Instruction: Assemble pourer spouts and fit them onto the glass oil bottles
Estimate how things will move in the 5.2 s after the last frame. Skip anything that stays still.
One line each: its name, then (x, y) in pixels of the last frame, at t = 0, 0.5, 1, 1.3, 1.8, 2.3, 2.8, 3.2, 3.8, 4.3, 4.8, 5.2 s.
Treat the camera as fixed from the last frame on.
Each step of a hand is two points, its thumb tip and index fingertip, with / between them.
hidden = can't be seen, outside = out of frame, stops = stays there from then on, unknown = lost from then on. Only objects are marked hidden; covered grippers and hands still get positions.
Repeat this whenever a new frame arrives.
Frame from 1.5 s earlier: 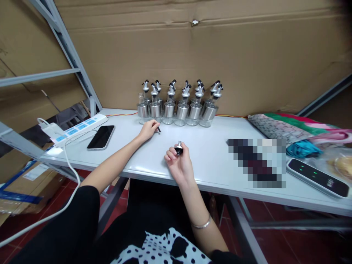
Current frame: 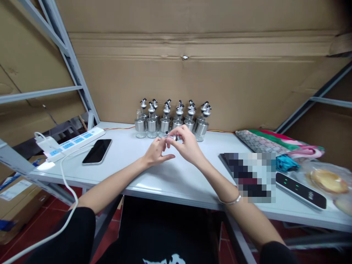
silver pourer spout body: (169, 139) (165, 147) (170, 146) (169, 144) (167, 143) (167, 143) (169, 146) (163, 138) (158, 136) (159, 136) stops
left hand: (176, 155)/(169, 147) (168, 152)/(163, 154) (169, 152)/(169, 149) (168, 148)/(168, 144) (166, 146)/(168, 142) (166, 147)/(169, 141) (170, 149)/(169, 144) (163, 140)/(161, 136) (160, 140)/(159, 137) (161, 141)/(159, 139) stops
right hand: (168, 139)/(170, 138) (168, 140)/(173, 147) (172, 139)/(177, 146) (173, 137)/(179, 144) (172, 138)/(174, 144) (173, 138)/(178, 144) (172, 138)/(176, 144) (172, 138)/(176, 146) (180, 145)/(178, 146) (178, 147)/(176, 146) (178, 149)/(177, 150) (180, 147)/(176, 147)

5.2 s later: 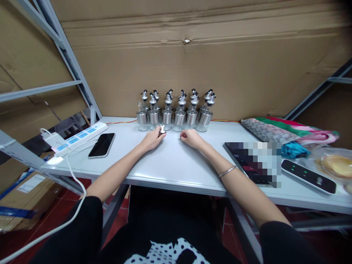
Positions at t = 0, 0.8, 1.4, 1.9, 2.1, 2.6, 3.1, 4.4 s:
silver pourer spout body: (163, 130) (169, 131) (171, 133) (172, 135) (171, 135) (169, 135) stops
left hand: (164, 134)/(163, 131) (169, 135)/(169, 130) (172, 139)/(174, 128) (175, 140)/(174, 131) stops
right hand: (183, 138)/(179, 139) (173, 135)/(168, 135) (175, 135)/(175, 134) (174, 130)/(179, 142) (173, 129)/(180, 144) (171, 130)/(175, 141) (170, 135)/(175, 142) (170, 134)/(176, 144)

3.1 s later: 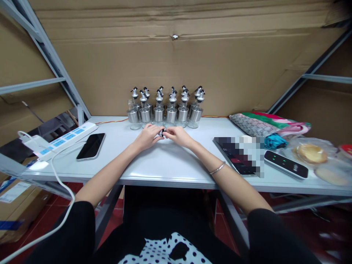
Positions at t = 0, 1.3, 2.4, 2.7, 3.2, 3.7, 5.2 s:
right hand: (162, 133)/(167, 139) (162, 132)/(168, 142) (165, 137)/(164, 134) (165, 130)/(168, 136) (163, 133)/(167, 134) (163, 136)/(162, 134) (166, 138)/(169, 136)

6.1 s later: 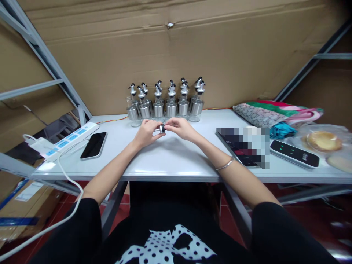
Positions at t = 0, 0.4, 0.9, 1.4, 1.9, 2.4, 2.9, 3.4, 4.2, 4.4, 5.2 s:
silver pourer spout body: (161, 129) (159, 128) (152, 129) (155, 141) stops
round black stopper: (163, 128) (163, 128) (171, 121) (176, 140) stops
glass oil bottle with steel sleeve: (145, 112) (145, 112) (145, 112) (145, 112) (145, 112) (145, 112) (145, 112) (145, 112) (145, 116) (145, 115) (176, 122)
silver pourer spout with stopper: (141, 93) (141, 93) (141, 93) (141, 93) (141, 93) (141, 93) (141, 93) (141, 93) (139, 92) (139, 92) (170, 82)
left hand: (165, 134)/(162, 126) (165, 133)/(161, 127) (159, 129)/(155, 133) (156, 129)/(155, 134) (155, 128)/(157, 132) (160, 131)/(160, 135) (163, 136)/(161, 137) (163, 135)/(158, 141) (144, 102)/(138, 87) (143, 99)/(135, 85) (201, 83)/(186, 90)
right hand: (164, 127)/(165, 127) (164, 130)/(167, 124) (172, 126)/(173, 119) (181, 131)/(173, 130) (183, 131)/(173, 131) (173, 140)/(175, 141) (176, 145)/(174, 140) (170, 138)/(170, 136) (172, 126)/(171, 128) (171, 123)/(169, 122) (168, 131)/(169, 117)

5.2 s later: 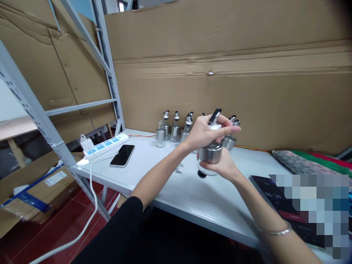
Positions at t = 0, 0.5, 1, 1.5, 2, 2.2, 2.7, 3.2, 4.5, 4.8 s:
glass oil bottle with steel sleeve: (210, 155) (228, 174) (192, 135) (174, 141) (175, 138) stops
silver pourer spout with stopper: (215, 122) (219, 126) (176, 98) (176, 116) (176, 120) (166, 126) (164, 135) hidden (185, 151) (181, 147)
black spout lever: (215, 115) (224, 117) (172, 93) (175, 114) (175, 119) (164, 124) hidden hidden (208, 154) (199, 150)
left hand: (248, 130)/(228, 131) (236, 114)/(227, 135) (193, 88)/(185, 102) (183, 115)/(179, 119) (183, 118)/(179, 119) (173, 123)/(170, 125) (172, 138)/(170, 138) (176, 146)/(173, 140) (188, 152)/(184, 155) (184, 148)/(184, 147)
right hand: (198, 161)/(200, 147) (248, 184)/(212, 176) (214, 140)/(196, 139) (219, 138)/(209, 138) (219, 138)/(211, 139) (215, 140)/(210, 140) (217, 138)/(212, 139) (219, 138)/(213, 139) (209, 144)/(204, 155) (199, 150)/(197, 150)

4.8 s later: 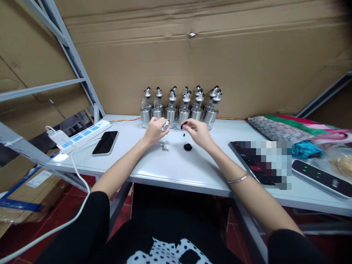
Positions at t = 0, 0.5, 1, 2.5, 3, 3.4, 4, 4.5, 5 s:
silver pourer spout with stopper: (166, 126) (164, 132) (168, 134) (167, 132) (165, 131) (168, 134) (161, 130) (166, 131) (172, 133)
black spout lever: (183, 125) (184, 131) (182, 139) (183, 141) (186, 135) (176, 137) (184, 137) (185, 137) hidden
left hand: (169, 127)/(169, 126) (168, 137)/(169, 135) (176, 139)/(175, 137) (173, 135)/(171, 134) (170, 133)/(168, 133) (173, 140)/(173, 136) (165, 134)/(165, 134) (173, 135)/(168, 132) (179, 138)/(172, 134)
right hand: (183, 126)/(181, 126) (189, 132)/(185, 134) (188, 137)/(183, 138) (195, 139)/(184, 144) (195, 135)/(186, 138) (184, 137)/(175, 140) (193, 135)/(185, 139) (183, 128)/(180, 128) (178, 130)/(174, 130)

